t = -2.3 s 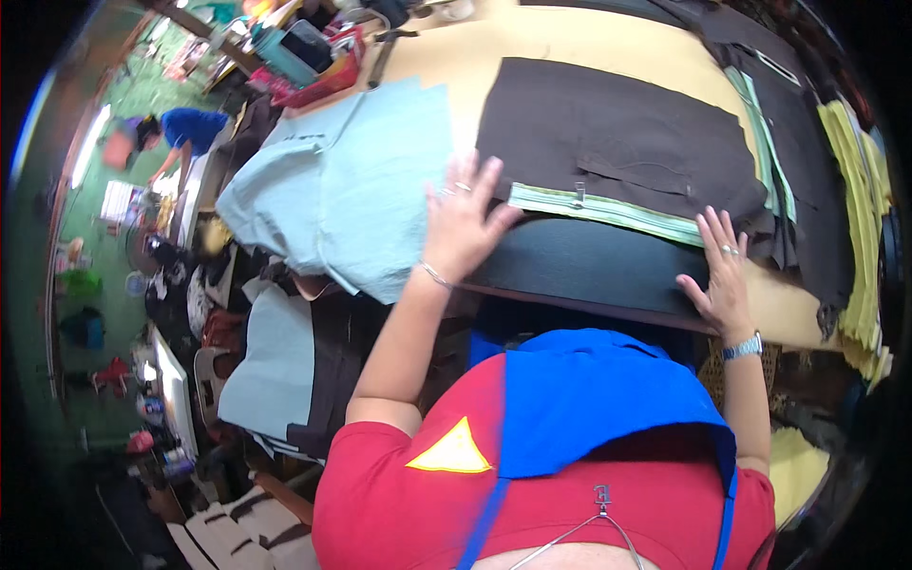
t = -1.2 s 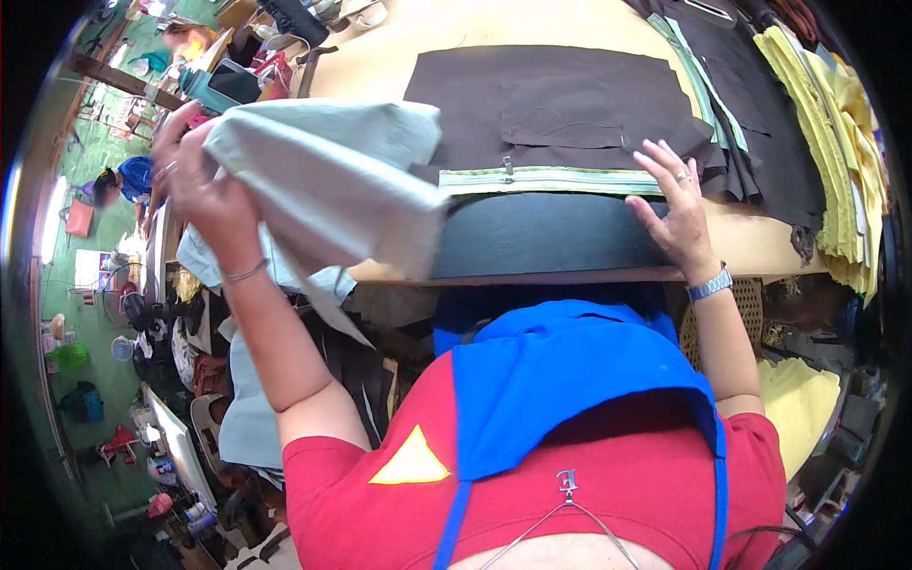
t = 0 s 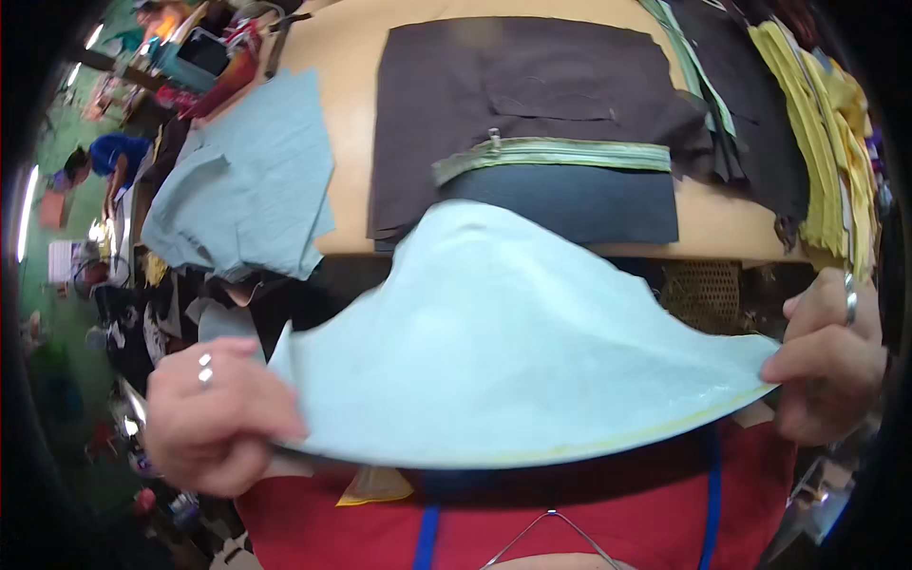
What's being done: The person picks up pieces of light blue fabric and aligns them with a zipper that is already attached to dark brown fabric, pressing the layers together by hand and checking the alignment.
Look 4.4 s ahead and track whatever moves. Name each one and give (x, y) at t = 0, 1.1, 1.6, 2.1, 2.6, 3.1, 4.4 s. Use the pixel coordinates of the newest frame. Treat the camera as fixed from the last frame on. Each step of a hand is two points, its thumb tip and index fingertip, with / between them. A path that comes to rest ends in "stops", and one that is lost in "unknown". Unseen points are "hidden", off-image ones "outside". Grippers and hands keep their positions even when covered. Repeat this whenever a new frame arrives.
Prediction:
light blue fabric piece: (492, 349) (543, 229) (539, 227) (549, 219) (546, 222) (542, 223) (564, 228)
left hand: (248, 428)/(289, 428) (539, 206)/(531, 193) (518, 191)/(517, 184) (534, 172)/(524, 166) (528, 179)/(514, 176) (526, 177)/(507, 174) (567, 217)/(569, 186)
right hand: (782, 355)/(772, 355) (616, 195)/(614, 182) (589, 190)/(591, 187) (597, 177)/(605, 175) (593, 187)/(601, 185) stops

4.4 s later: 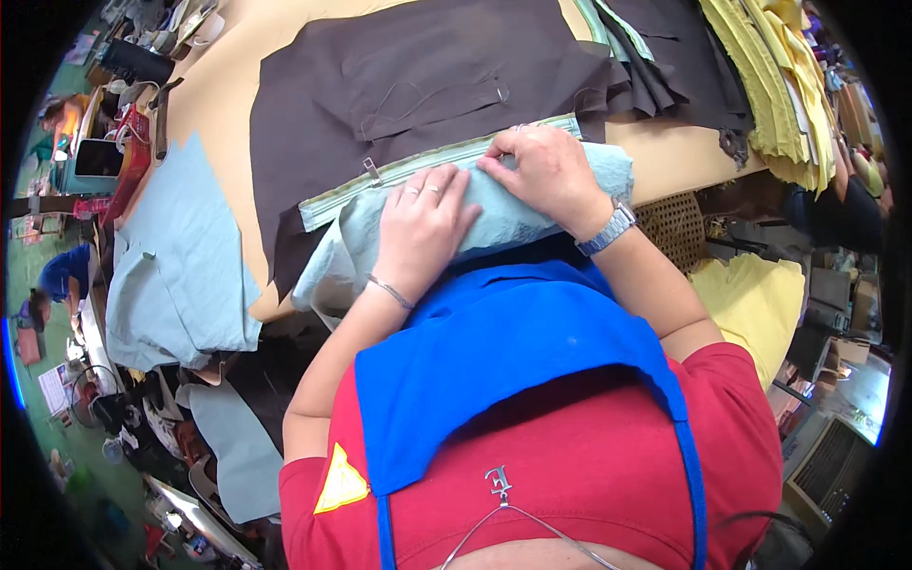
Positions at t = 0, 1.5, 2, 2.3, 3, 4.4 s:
light blue fabric piece: (477, 217) (466, 209) (469, 207) (468, 207) (471, 204) (517, 195)
left hand: (473, 208)/(465, 176) (539, 236)/(508, 155) (546, 235)/(516, 151) (547, 235)/(520, 149) (550, 214)/(525, 147) (548, 141)/(534, 136)
right hand: (486, 164)/(498, 155) (551, 149)/(553, 142) (564, 140)/(567, 134) (562, 140)/(568, 137) (560, 139)/(570, 131) (582, 133)/(590, 129)

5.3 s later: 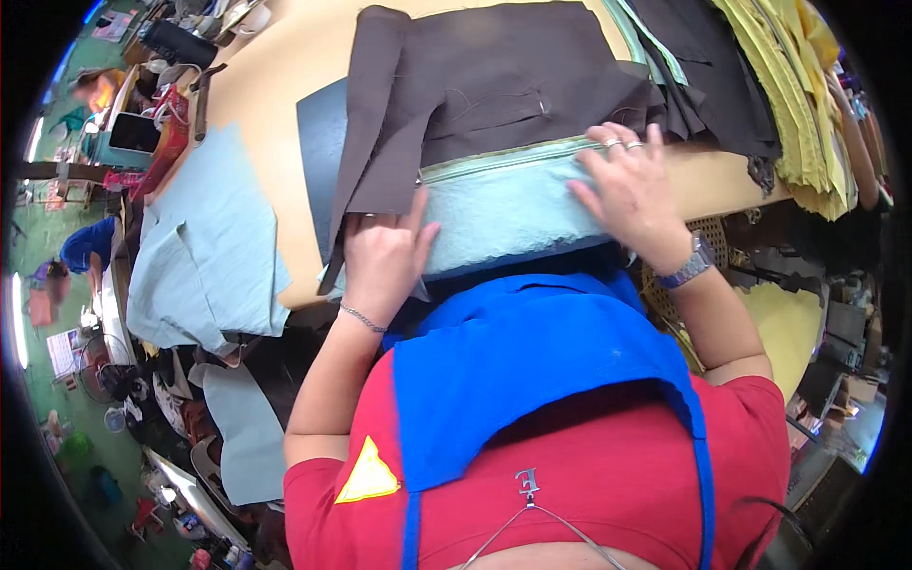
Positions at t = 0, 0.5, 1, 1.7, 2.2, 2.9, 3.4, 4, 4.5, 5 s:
dark brown fabric panel with green zipper: (487, 93) (453, 106) stops
left hand: (434, 226)/(426, 189) (407, 197)/(376, 182) (362, 224)/(376, 210) (383, 204)/(375, 202) (390, 211)/(376, 205) (398, 192)/(391, 194) (397, 200)/(386, 199) (398, 197)/(387, 200) (370, 213)/(362, 210) (366, 205)/(359, 212)
right hand: (578, 181)/(585, 148) (452, 234)/(439, 195) (451, 234)/(441, 192) (451, 234)/(434, 194) (451, 233)/(433, 189) (460, 235)/(446, 196) (459, 233)/(441, 192) (457, 236)/(440, 192) (427, 256)/(412, 199) (427, 253)/(405, 201)

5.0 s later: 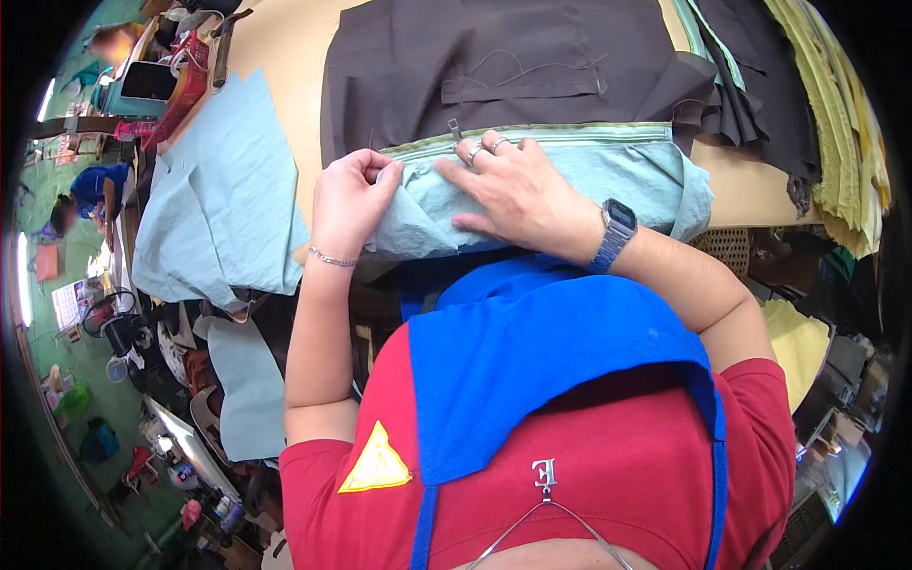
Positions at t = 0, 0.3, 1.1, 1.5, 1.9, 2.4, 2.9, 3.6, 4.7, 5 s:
dark brown fabric panel with green zipper: (513, 74) (513, 74) (513, 74) (513, 74) (513, 74) (513, 74) (513, 74) (511, 59) (610, 107) (574, 121)
light blue fabric piece: (527, 197) (528, 198) (511, 196) (519, 197) (520, 197) (520, 198) (525, 196) (515, 194) (404, 105) (408, 86)
left hand: (398, 164)/(389, 170) (388, 175)/(380, 173) (300, 213)/(296, 183) (377, 182)/(377, 156) (383, 168)/(378, 160) (377, 175)/(363, 178) (385, 169)/(367, 170) (377, 169)/(367, 153) (554, 161)/(501, 110) (477, 160)/(462, 124)
right hand: (461, 221)/(443, 163) (450, 224)/(434, 162) (451, 223)/(435, 163) (452, 226)/(434, 164) (454, 224)/(440, 163) (453, 223)/(435, 161) (445, 219)/(430, 156) (626, 205)/(640, 141) (485, 27)/(450, 26) outside

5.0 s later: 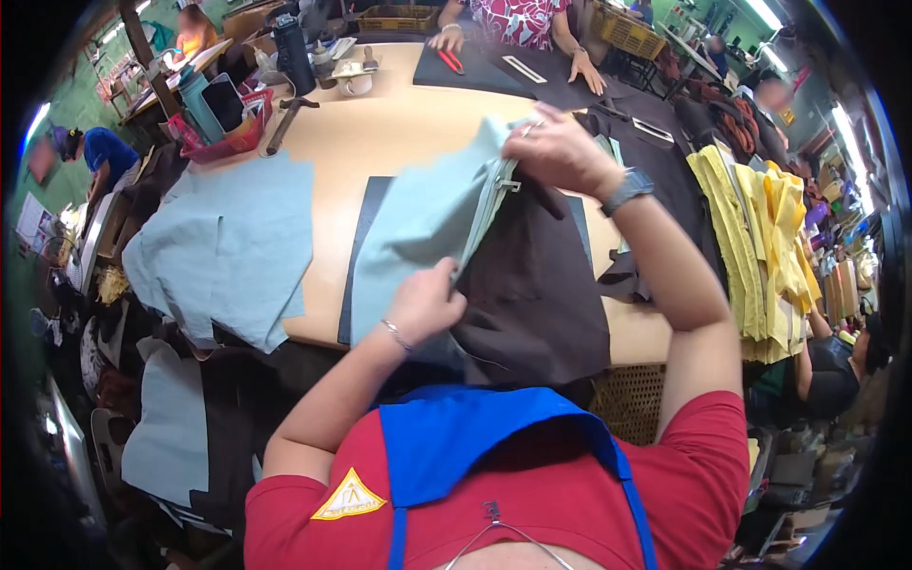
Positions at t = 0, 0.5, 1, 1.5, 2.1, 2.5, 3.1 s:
dark brown fabric panel with green zipper: (527, 278) (488, 122) (453, 205) (443, 222) stops
light blue fabric piece: (423, 228) (444, 223) (463, 218) stops
light blue fabric piece: (228, 245) (228, 245) (228, 245) (228, 245) (233, 248) (202, 245) (240, 228)
left hand: (456, 294)/(451, 267) (369, 39)/(397, 22) (399, 294)/(392, 259) (273, 271)/(253, 247) (214, 259)/(206, 260) (236, 204)/(230, 207) (218, 183)/(191, 165)
right hand: (521, 160)/(513, 155) (631, 45)/(615, 26) (555, 319)/(555, 298) (549, 327)/(555, 311) (552, 328)/(555, 318) stops

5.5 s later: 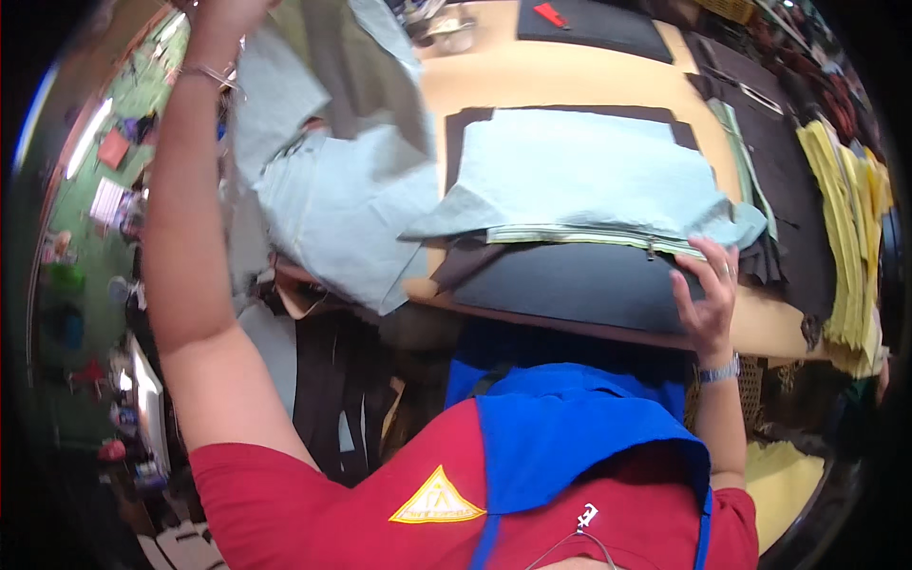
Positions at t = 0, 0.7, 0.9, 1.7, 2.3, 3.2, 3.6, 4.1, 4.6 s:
light blue fabric piece: (328, 85) (640, 188) (681, 224) (590, 319) (608, 312) (610, 315) (606, 316) stops
left hand: outside (549, 94)/(524, 72) (526, 120)/(512, 104) (465, 244)/(473, 217) (581, 278)/(579, 267) stops
right hand: (675, 274)/(682, 259) (699, 74)/(687, 74) (776, 148)/(760, 144) (662, 281)/(658, 273) (644, 254)/(653, 245) (673, 253)/(668, 251) (653, 224)/(648, 213) (655, 249)/(661, 246) (666, 254)/(652, 248)

